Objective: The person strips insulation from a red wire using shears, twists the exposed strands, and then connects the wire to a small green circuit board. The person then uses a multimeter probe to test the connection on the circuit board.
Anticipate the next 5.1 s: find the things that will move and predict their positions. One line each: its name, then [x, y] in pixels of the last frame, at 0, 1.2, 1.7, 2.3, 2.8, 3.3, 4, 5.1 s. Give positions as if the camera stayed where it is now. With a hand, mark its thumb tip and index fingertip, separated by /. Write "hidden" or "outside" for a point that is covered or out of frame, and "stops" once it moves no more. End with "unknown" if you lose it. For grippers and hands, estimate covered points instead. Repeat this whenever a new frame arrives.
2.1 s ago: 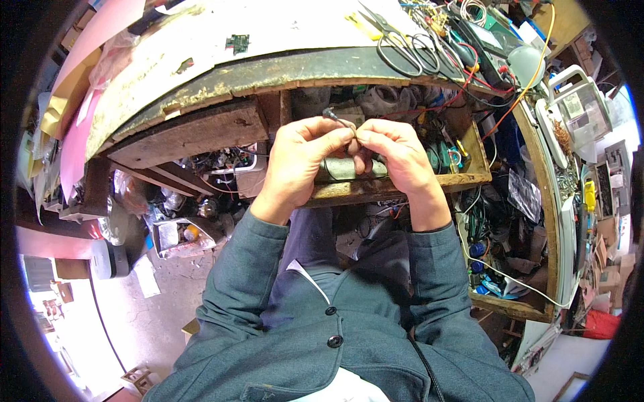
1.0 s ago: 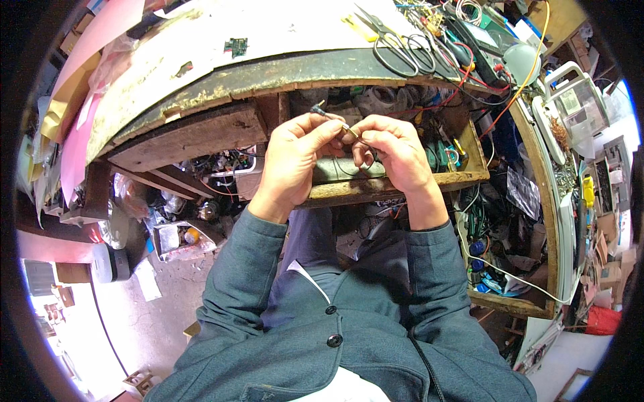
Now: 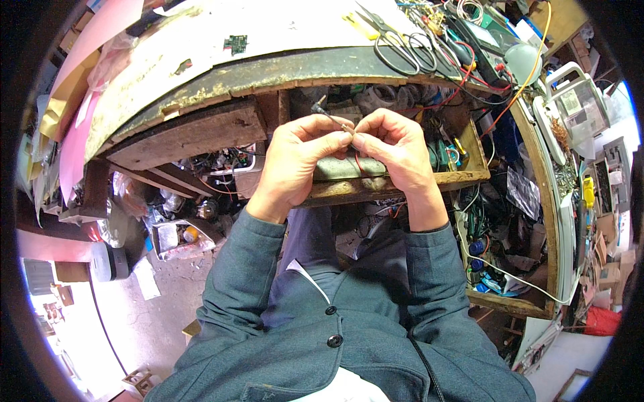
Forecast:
left hand: [345, 137]/[348, 127] [325, 116]/[333, 117] [327, 118]/[334, 118] [311, 112]/[319, 111] [327, 119]/[331, 117] [331, 123]/[330, 116] [329, 119]/[331, 116] [330, 123]/[336, 118]

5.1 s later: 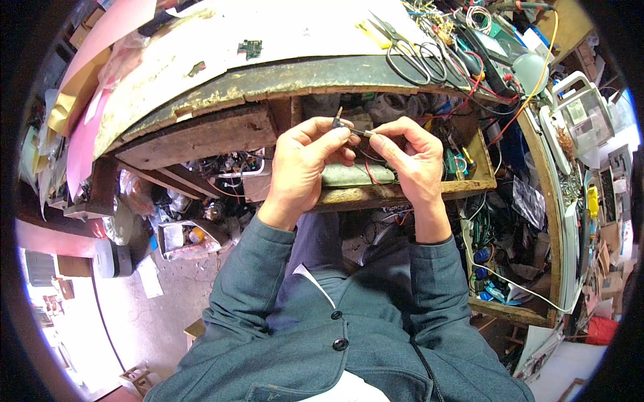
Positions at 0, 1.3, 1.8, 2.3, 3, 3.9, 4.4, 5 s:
short black cable with plug: [357, 132] [365, 132] [364, 133] [364, 135] [359, 134] [362, 136] [364, 136] [366, 142]
left hand: [343, 131]/[349, 126] [347, 135]/[350, 123] [347, 135]/[349, 122] [352, 138]/[354, 125] [349, 133]/[349, 122] [353, 137]/[352, 125] [353, 139]/[354, 126] [356, 146]/[360, 136]
right hand: [373, 140]/[375, 136] [371, 140]/[374, 133] [370, 142]/[373, 134] [369, 141]/[372, 134] [367, 141]/[373, 135] [366, 143]/[371, 132] [369, 140]/[372, 135] [372, 140]/[373, 151]

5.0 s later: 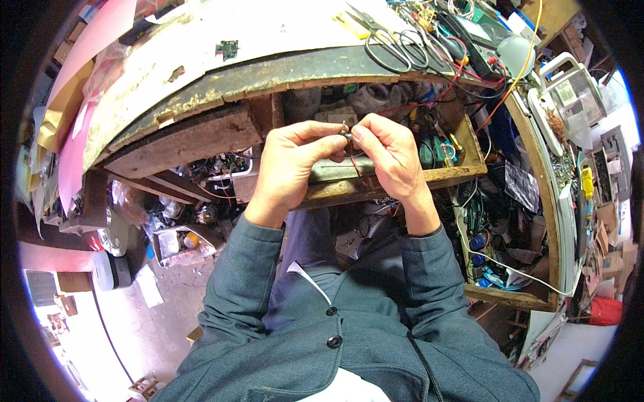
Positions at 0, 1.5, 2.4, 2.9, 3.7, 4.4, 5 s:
short black cable with plug: [348, 135] [347, 134] [343, 132] [347, 130] [344, 128] [338, 120] [341, 123]
left hand: [338, 140]/[342, 130] [341, 141]/[342, 130] [338, 137]/[340, 128] [337, 135]/[339, 126] [337, 137]/[340, 127] [324, 125]/[325, 116] [327, 126]/[329, 114]
right hand: [354, 132]/[357, 143] [352, 130]/[359, 128] [349, 132]/[355, 136] [351, 136]/[354, 126] [352, 129]/[354, 128] [347, 131]/[352, 122] [357, 128]/[356, 128]

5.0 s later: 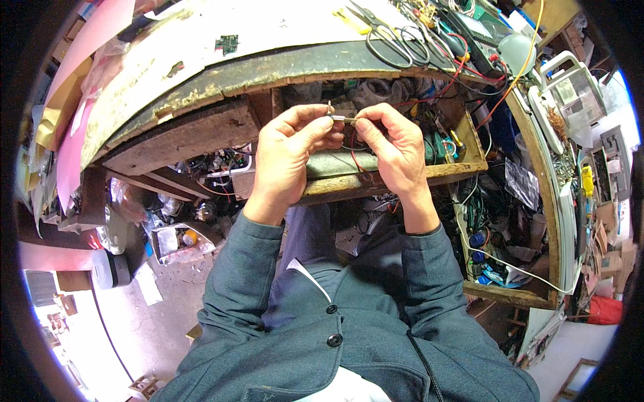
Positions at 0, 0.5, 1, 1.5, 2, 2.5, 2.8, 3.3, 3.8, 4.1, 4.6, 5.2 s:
short black cable with plug: [342, 119] [340, 120] [337, 123] [332, 120] [339, 121] [332, 120] [329, 119] [327, 129] [328, 139] [324, 142] [330, 134] [340, 150]
thin red wire lead: [353, 158] [354, 157] [356, 160] [356, 162] [356, 163] [358, 164] [356, 162] [353, 151] [352, 144] [352, 147] [353, 151] [356, 163]
left hand: [328, 121]/[330, 109] [328, 121]/[328, 109] [328, 121]/[328, 107] [327, 121]/[323, 102] [333, 126]/[332, 104] [330, 122]/[328, 107] [324, 118]/[322, 104] [320, 120]/[319, 103] [328, 125]/[329, 119] [330, 119]/[336, 119] [339, 127]/[339, 124] [338, 125]/[341, 127]
right hand: [358, 123]/[357, 123] [357, 128]/[358, 122] [348, 138]/[357, 135] [345, 141]/[350, 134] [351, 138]/[353, 133] [349, 142]/[353, 139] [349, 141]/[354, 139] [373, 104]/[373, 97] [368, 116]/[363, 118] [363, 124]/[361, 129] [353, 134]/[354, 139] [340, 148]/[345, 150]

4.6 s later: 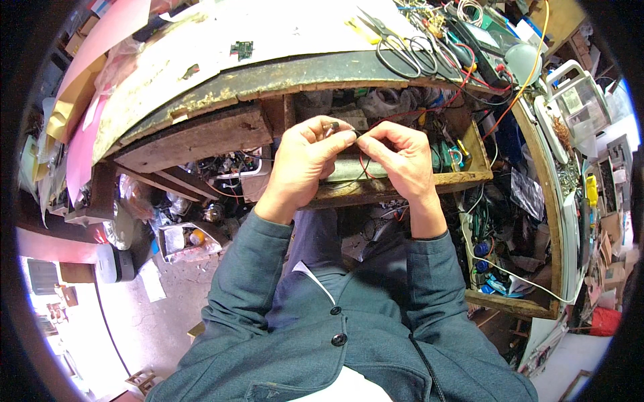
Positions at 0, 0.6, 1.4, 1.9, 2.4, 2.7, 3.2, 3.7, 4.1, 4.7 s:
short black cable with plug: [340, 141] [349, 156] [354, 163] [355, 164] [353, 166] [355, 165] [347, 163] [345, 155] [342, 154] [327, 170]
large black-handled shears: [393, 41] [393, 41] [393, 41] [393, 41] [393, 41] [393, 41] [393, 41] [393, 41] [390, 38] [461, 124]
left hand: [349, 134]/[349, 131] [347, 132]/[350, 134] [352, 138]/[347, 148] [354, 141]/[352, 148] [352, 141]/[351, 148] [355, 138]/[356, 145] [355, 139]/[356, 145] [353, 137]/[356, 136] [348, 131]/[350, 131] [331, 138]/[331, 139]
right hand: [362, 141]/[363, 146] [349, 154]/[353, 157] [363, 135]/[362, 137] [363, 142]/[362, 143] [365, 137]/[364, 141] [371, 129]/[371, 132] [366, 129]/[368, 135] [402, 84]/[402, 83] [399, 47]/[402, 30] [487, 183]/[471, 117]

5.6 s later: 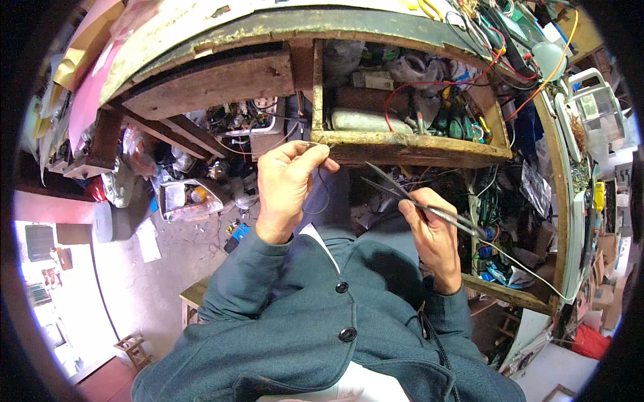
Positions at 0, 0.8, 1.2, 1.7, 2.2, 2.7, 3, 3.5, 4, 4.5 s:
large black-handled shears: [415, 201] [371, 168] [360, 163] [365, 163] [356, 159] [366, 156] [360, 166] [352, 162] stops
right hand: [402, 205]/[407, 200] [369, 175]/[381, 179] [365, 180]/[377, 182] [362, 175]/[376, 180] [358, 177]/[372, 177] [360, 166]/[370, 165] [353, 179]/[365, 179] stops

